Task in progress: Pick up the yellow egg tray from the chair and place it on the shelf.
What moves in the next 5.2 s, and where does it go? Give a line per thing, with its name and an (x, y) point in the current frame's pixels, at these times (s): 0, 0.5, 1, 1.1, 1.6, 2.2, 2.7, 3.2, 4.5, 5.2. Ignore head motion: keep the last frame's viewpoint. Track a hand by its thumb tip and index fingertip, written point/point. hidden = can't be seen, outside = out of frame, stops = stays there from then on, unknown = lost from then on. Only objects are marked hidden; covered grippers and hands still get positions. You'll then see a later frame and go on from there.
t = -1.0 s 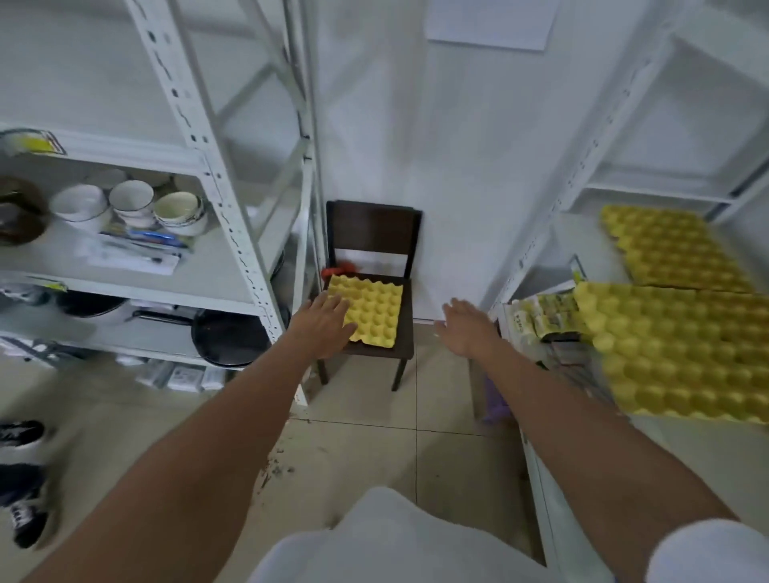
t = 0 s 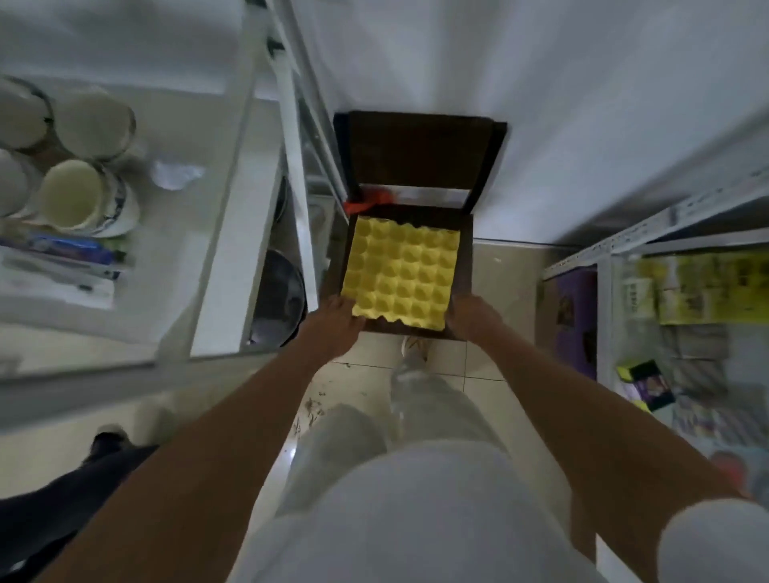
yellow egg tray: (401, 273) (404, 266) (416, 272) (431, 281) (527, 424) outside outside outside outside outside
left hand: (361, 308)/(352, 294) (346, 275)/(338, 269) (362, 260)/(357, 266) (377, 260)/(371, 268) (504, 369)/(486, 366) outside outside outside outside outside

